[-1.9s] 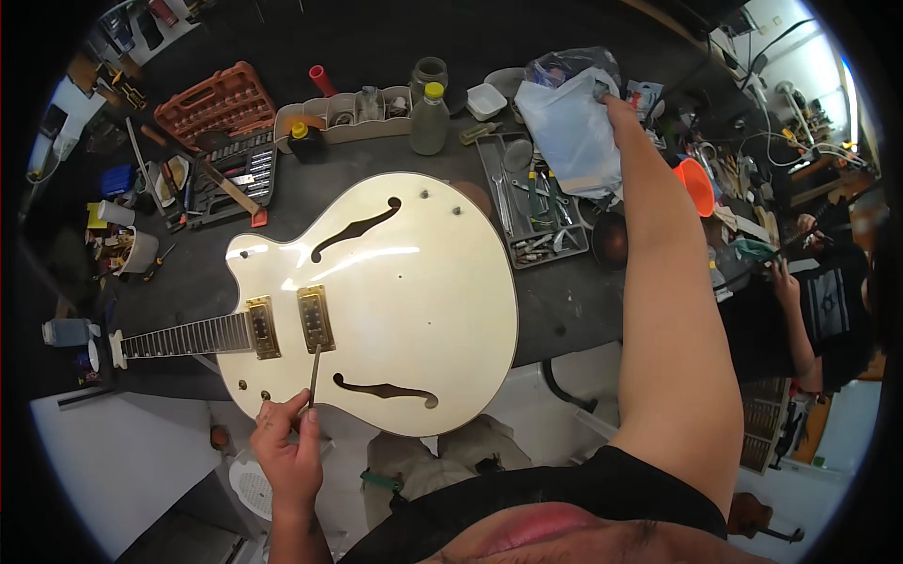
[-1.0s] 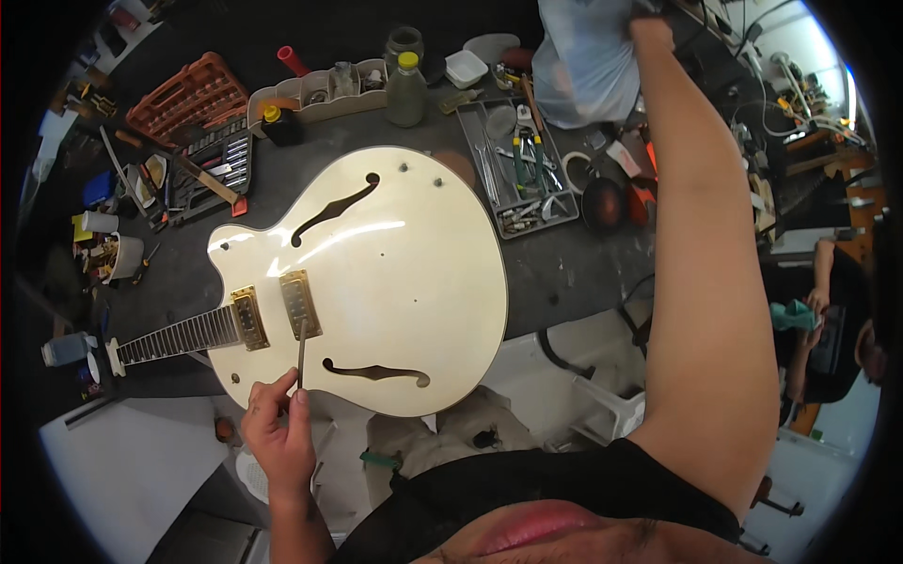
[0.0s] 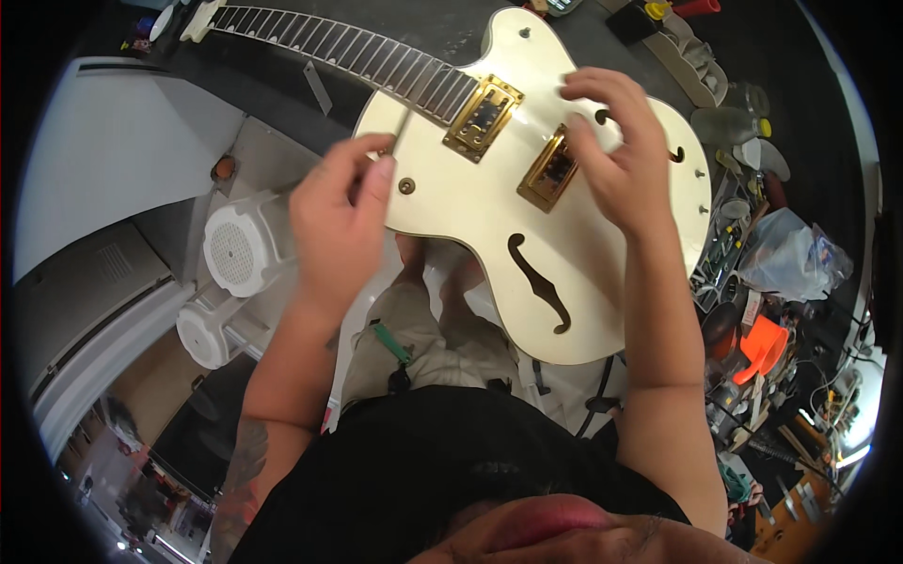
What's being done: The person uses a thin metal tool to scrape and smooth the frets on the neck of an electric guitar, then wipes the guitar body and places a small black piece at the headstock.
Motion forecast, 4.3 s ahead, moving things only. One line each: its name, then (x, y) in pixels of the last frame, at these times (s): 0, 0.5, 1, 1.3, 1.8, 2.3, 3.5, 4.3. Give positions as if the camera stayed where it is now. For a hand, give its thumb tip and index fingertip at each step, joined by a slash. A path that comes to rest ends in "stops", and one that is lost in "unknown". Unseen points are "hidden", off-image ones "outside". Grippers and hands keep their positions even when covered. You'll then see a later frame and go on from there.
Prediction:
thin metal file with yellow and black handle: (404, 124) (411, 103) (445, 106) (429, 117) (386, 85) (417, 127) (436, 170) (401, 119)
left hand: (393, 169)/(392, 145) (394, 140)/(391, 122) (414, 153)/(417, 123) (404, 162)/(407, 134) (366, 128)/(377, 109) (410, 151)/(420, 144) (450, 43)/(461, 40) (366, 136)/(375, 139)
right hand: (587, 122)/(580, 90) (533, 79)/(525, 65) (535, 81)/(530, 68) (537, 83)/(530, 69) (541, 83)/(535, 65) (381, 217)/(417, 197) (414, 207)/(425, 205) (355, 157)/(351, 157)

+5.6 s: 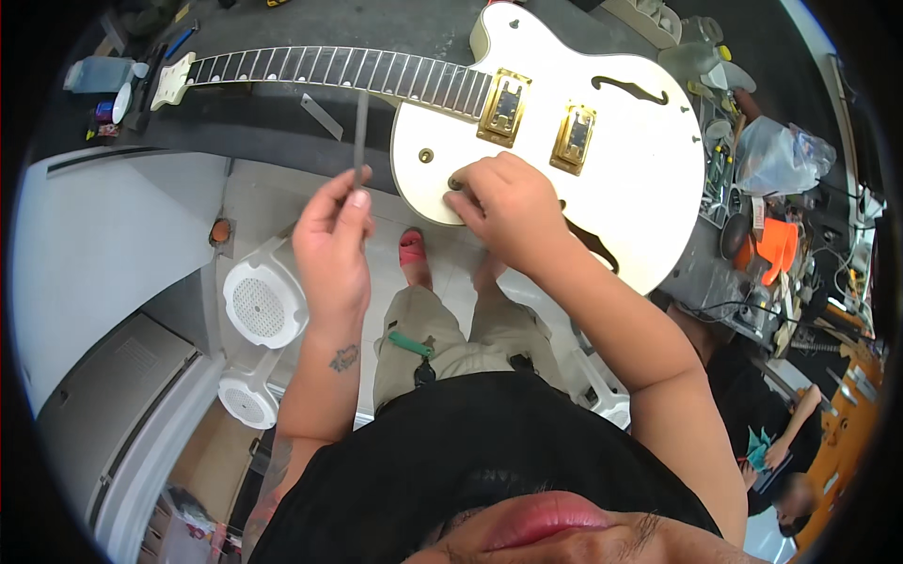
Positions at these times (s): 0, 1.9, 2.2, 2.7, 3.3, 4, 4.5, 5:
thin metal file with yellow and black handle: (360, 141) (450, 75) (448, 67) (465, 66) (435, 177) (436, 121) (440, 124) (438, 115)
left hand: (358, 194)/(359, 169) (457, 25)/(469, 45) (455, 22)/(465, 36) (458, 19)/(476, 31) (412, 118)/(430, 110) (460, 44)/(452, 38) (460, 41)/(453, 38) (456, 32)/(450, 31)
right hand: (454, 199)/(462, 185) (562, 160)/(596, 160) (562, 159)/(596, 158) (563, 153)/(594, 157) (408, 204)/(433, 190) (420, 175)/(426, 143) (427, 179)/(429, 143) (425, 168)/(435, 130)

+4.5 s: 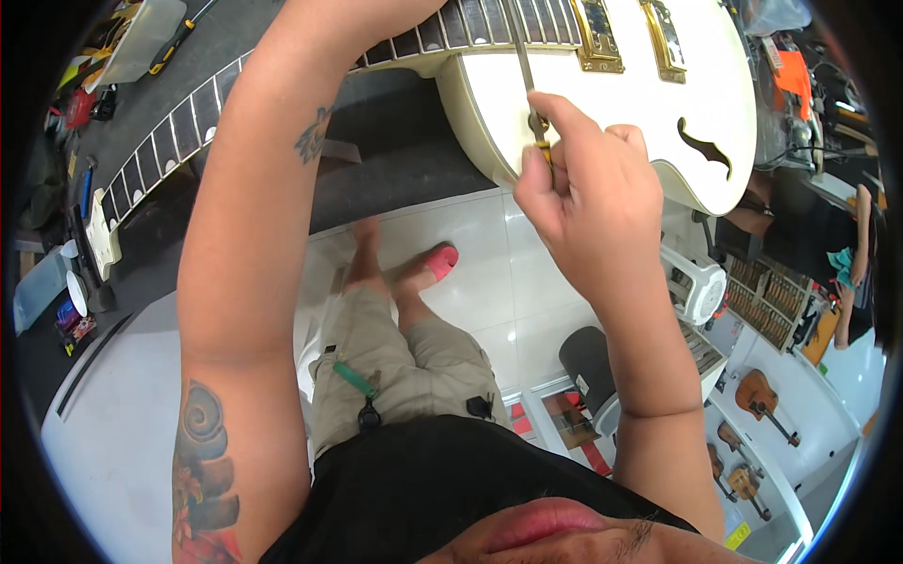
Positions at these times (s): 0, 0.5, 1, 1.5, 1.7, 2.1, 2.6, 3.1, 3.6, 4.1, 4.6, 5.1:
thin metal file with yellow and black handle: (526, 73) (523, 60) (526, 66) (525, 57) (524, 34) (517, 34) (519, 50) (518, 48) (523, 65) (554, 62) (542, 74) (537, 55)
right hand: (539, 157)/(532, 106) (536, 143)/(536, 84) (545, 145)/(541, 88) (544, 145)/(541, 84) (544, 127)/(537, 64) (540, 127)/(533, 63) (535, 125)/(527, 73) (535, 144)/(535, 87) (539, 149)/(537, 94) (567, 148)/(565, 94) (557, 157)/(554, 102) (555, 140)/(552, 90)

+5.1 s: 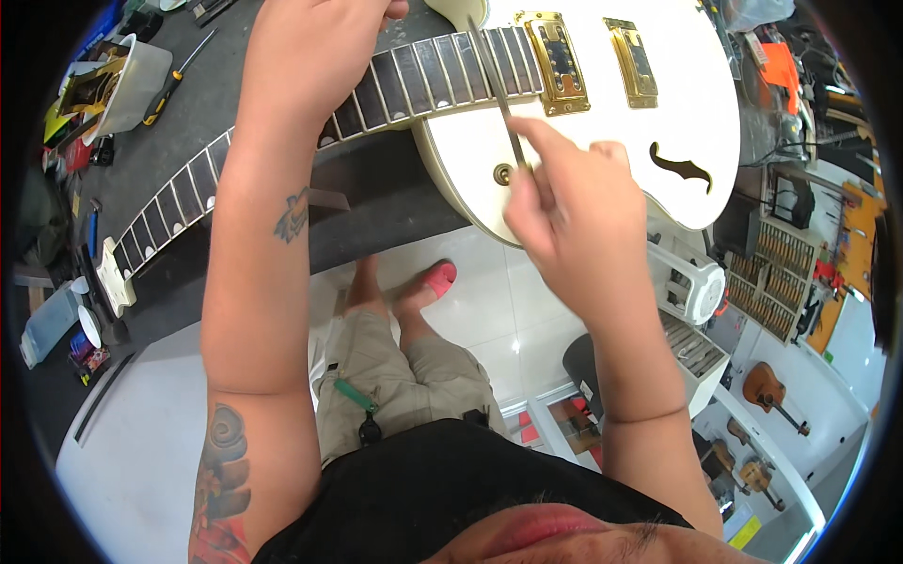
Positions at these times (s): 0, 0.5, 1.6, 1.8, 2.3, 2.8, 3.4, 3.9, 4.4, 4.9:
thin metal file with yellow and black handle: (504, 106) (505, 90) (501, 106) (503, 95) (501, 118) (499, 87) (506, 108) (500, 98) (496, 119) (479, 95)
right hand: (524, 186)/(518, 141) (525, 176)/(513, 126) (518, 173)/(509, 131) (517, 180)/(516, 132) (510, 194)/(506, 146) (518, 172)/(513, 125) (520, 183)/(514, 144) (517, 173)/(511, 121) (511, 203)/(508, 155) (490, 183)/(486, 124)

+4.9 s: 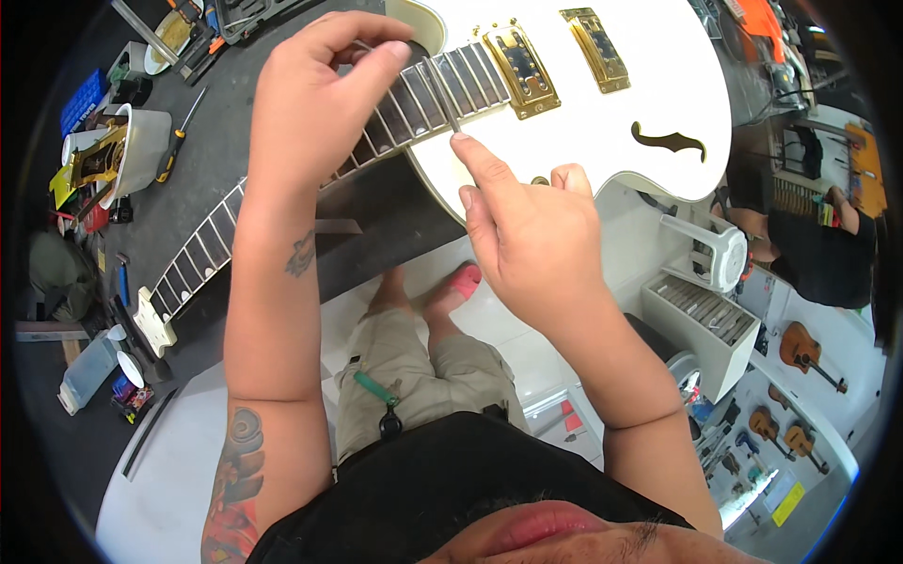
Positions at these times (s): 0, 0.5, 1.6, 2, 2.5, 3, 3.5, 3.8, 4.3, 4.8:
thin metal file with yellow and black handle: (450, 116) (455, 116) (458, 120) (444, 89) (454, 116) (441, 94) (462, 122) (461, 134) (442, 107) (483, 115)
left hand: (406, 57)/(407, 43) (387, 39)/(387, 43) (378, 38)/(379, 44) (381, 37)/(382, 42) (376, 36)/(378, 41) (378, 39)/(385, 43) (370, 38)/(378, 39) (373, 37)/(382, 39) (381, 37)/(386, 41) (389, 49)/(392, 54)
right hand: (477, 193)/(460, 142) (493, 195)/(469, 142) (491, 191)/(468, 138) (483, 177)/(459, 123) (489, 190)/(466, 137) (485, 186)/(457, 132) (490, 198)/(468, 142) (486, 206)/(464, 152) (476, 193)/(458, 138) (506, 196)/(497, 143)

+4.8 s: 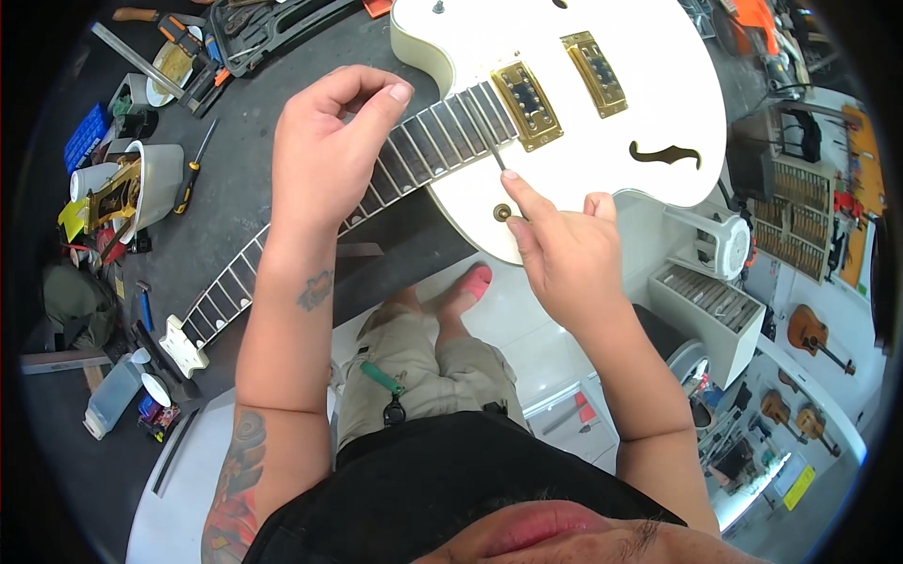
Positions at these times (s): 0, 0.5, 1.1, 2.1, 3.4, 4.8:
thin metal file with yellow and black handle: (492, 147) (485, 126) (497, 150) (505, 173) (496, 160) (512, 176)
right hand: (516, 220)/(507, 174) (517, 205)/(500, 157) (521, 212)/(504, 166) (524, 228)/(514, 194) (518, 225)/(505, 182) (529, 234)/(529, 195)

